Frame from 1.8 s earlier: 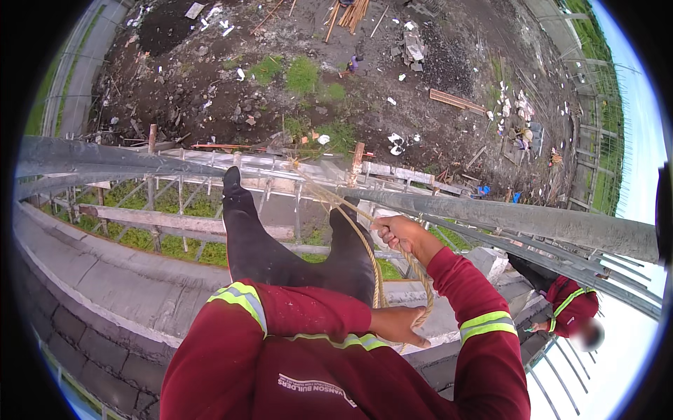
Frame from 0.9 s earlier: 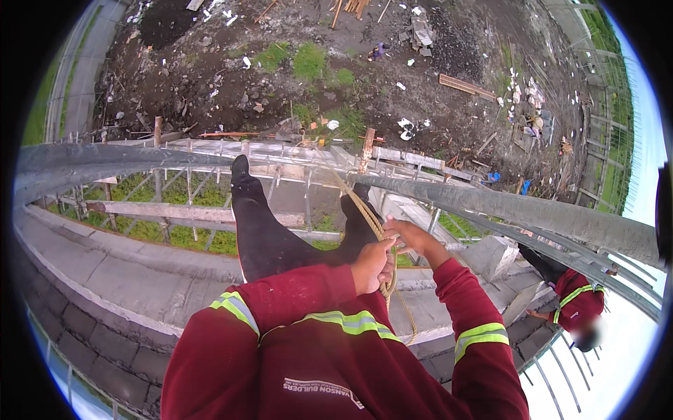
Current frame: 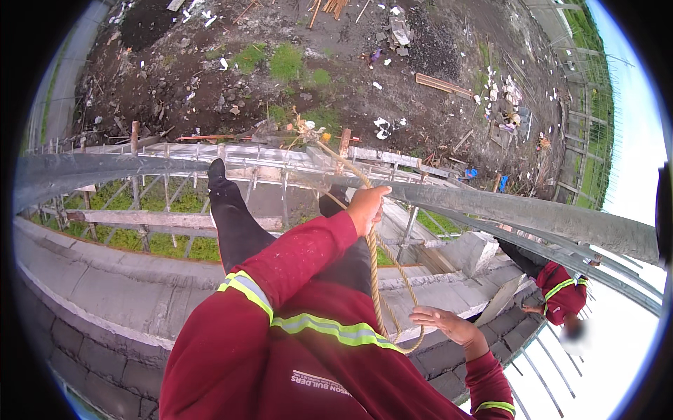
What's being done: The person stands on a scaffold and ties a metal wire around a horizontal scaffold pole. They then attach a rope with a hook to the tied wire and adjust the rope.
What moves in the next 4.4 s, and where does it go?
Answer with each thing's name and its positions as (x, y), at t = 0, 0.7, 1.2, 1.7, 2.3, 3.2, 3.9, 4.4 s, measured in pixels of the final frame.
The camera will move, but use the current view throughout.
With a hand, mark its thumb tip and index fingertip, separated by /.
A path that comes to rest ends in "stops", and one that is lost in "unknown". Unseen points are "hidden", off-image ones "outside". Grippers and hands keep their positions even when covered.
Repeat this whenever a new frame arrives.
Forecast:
tan rope with knotted hook end: (371, 231) (367, 245) (353, 220) (326, 209) (332, 192) (348, 174) (389, 413) (314, 214)
thin metal wire: hidden hidden hidden hidden (286, 190) (284, 194) (339, 169) (177, 137)
left hand: (391, 187)/(380, 195) (336, 179)/(349, 197) (399, 261)/(396, 265) (352, 275)/(360, 264) (271, 181)/(276, 183) (266, 182)/(265, 171) (355, 151)/(341, 145) (149, 114)/(164, 121)
right hand: (435, 312)/(415, 309) (410, 299)/(401, 305) (367, 213)/(361, 234) (355, 227)/(363, 228) (368, 185)/(378, 187) (466, 190)/(460, 191) (522, 368)/(517, 335) (369, 216)/(369, 213)

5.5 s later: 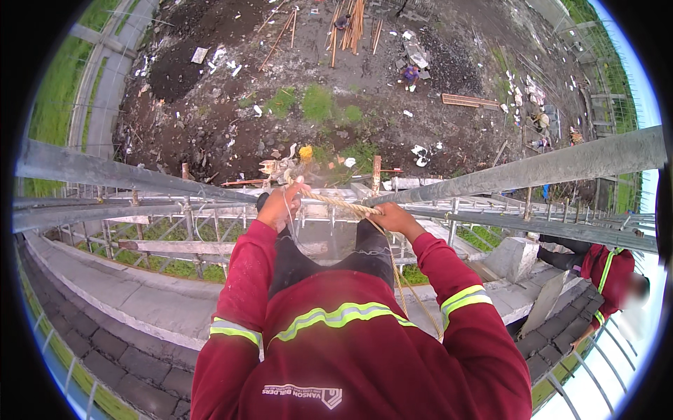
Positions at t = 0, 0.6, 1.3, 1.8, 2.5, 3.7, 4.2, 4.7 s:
tan rope with knotted hook end: (342, 204) (351, 202) (353, 194) (356, 197) (354, 217) stops
thin metal wire: (288, 208) (120, 309) (86, 222) (82, 222) (91, 216) (97, 213) (88, 213) (97, 211)
left hand: (301, 184)/(305, 193) (99, 249)/(105, 253) (87, 158)/(90, 151) (85, 158)/(89, 153) (90, 159)/(92, 153) (88, 154)/(86, 147) (75, 155)/(74, 146) (88, 152)/(86, 146)
right hand: (366, 216)/(376, 217) (351, 217)/(359, 211) (368, 205)/(371, 201) (367, 189)/(369, 184) (561, 147)/(572, 144) (560, 150)/(571, 144) (565, 148)/(571, 141) (554, 148)/(565, 142)

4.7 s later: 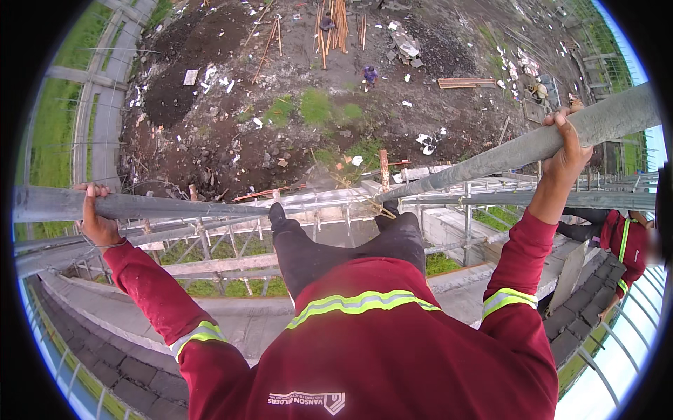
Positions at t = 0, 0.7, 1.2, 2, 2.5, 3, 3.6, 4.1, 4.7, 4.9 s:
thin metal wire: (107, 245) (147, 291) (231, 201) (316, 199) (319, 158) (309, 137) (283, 188) (346, 195) (301, 211) (302, 221)
left hand: (89, 189)/(86, 184) (92, 303)/(126, 303) (157, 130)/(178, 149) (264, 170)/(223, 158) (313, 238)/(268, 184) (292, 230)/(256, 191) (315, 226)/(289, 214) (317, 238)/(313, 225) (296, 254)/(309, 258) (286, 262)/(301, 268)
right hand: (560, 116)/(569, 108) (572, 118)/(592, 123) (250, 260)/(244, 219) (300, 192)/(306, 164) (311, 189)/(288, 159) (316, 177)/(287, 153) (310, 205)/(316, 191) (322, 228)/(327, 224) (314, 256)/(308, 233) (315, 251)/(319, 240)

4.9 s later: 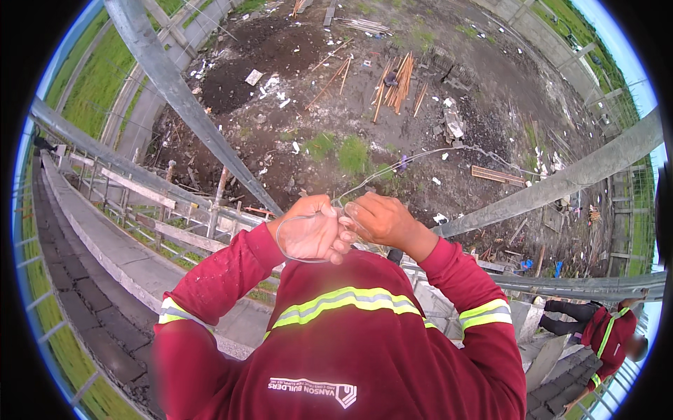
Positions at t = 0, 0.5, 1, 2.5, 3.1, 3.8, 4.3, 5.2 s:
thin metal wire: (352, 191) (352, 197) (344, 216) (322, 195) (329, 178) (326, 198) (329, 194) (311, 170)
left hand: (331, 212)/(338, 223) (333, 224)/(323, 214) (316, 215)/(322, 199) (336, 218)/(301, 212) (329, 186)/(322, 168) (324, 210)/(320, 209) (330, 219)/(324, 212) (316, 172)/(330, 178)
right hand: (348, 223)/(355, 214) (355, 219)/(365, 209) (353, 205)/(356, 196) (340, 211)/(335, 208) (342, 192)/(352, 178) (349, 195)/(365, 175) (356, 200)/(349, 186) (344, 203)/(345, 184)

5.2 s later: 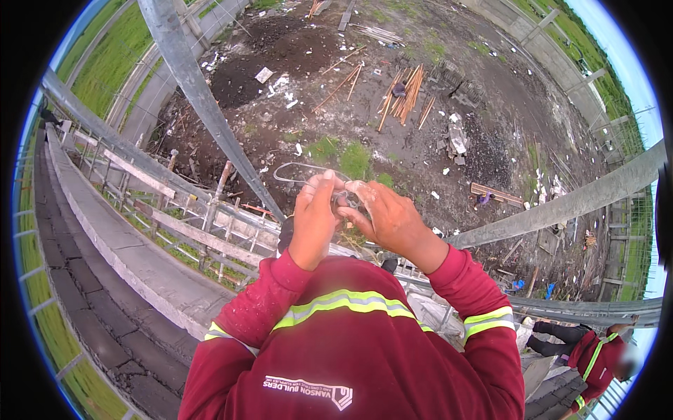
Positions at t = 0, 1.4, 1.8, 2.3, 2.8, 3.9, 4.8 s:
thin metal wire: (321, 176) (398, 155) (360, 127) (278, 118) (279, 138) (344, 187) (342, 178)
left hand: (325, 179)/(338, 187) (330, 165)/(336, 190) (313, 130)/(328, 170) (305, 153)/(314, 167) (289, 151)/(310, 151) (337, 186)/(326, 144) (327, 177)/(324, 167)
right hand: (350, 212)/(353, 194) (411, 185)/(415, 163) (373, 148)/(351, 159) (351, 178)/(344, 161) (351, 184)/(352, 152) (406, 139)/(407, 166) (354, 187)/(355, 184)

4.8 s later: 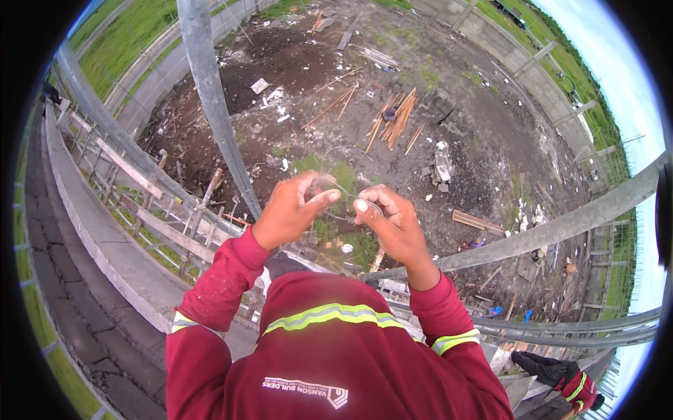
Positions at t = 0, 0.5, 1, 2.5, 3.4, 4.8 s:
thin metal wire: (345, 197) (331, 150) (382, 195) (337, 234) (349, 211) (424, 177)
left hand: (331, 195)/(327, 185) (325, 140)/(327, 152) (381, 192)/(363, 185) (343, 209)/(335, 214) (335, 232)/(344, 206) (438, 102)/(443, 121)
right hand: (358, 206)/(358, 204) (332, 266)/(333, 257) (349, 266)/(353, 259) (337, 229)/(342, 245) (380, 257)/(393, 261) (444, 215)/(472, 175)

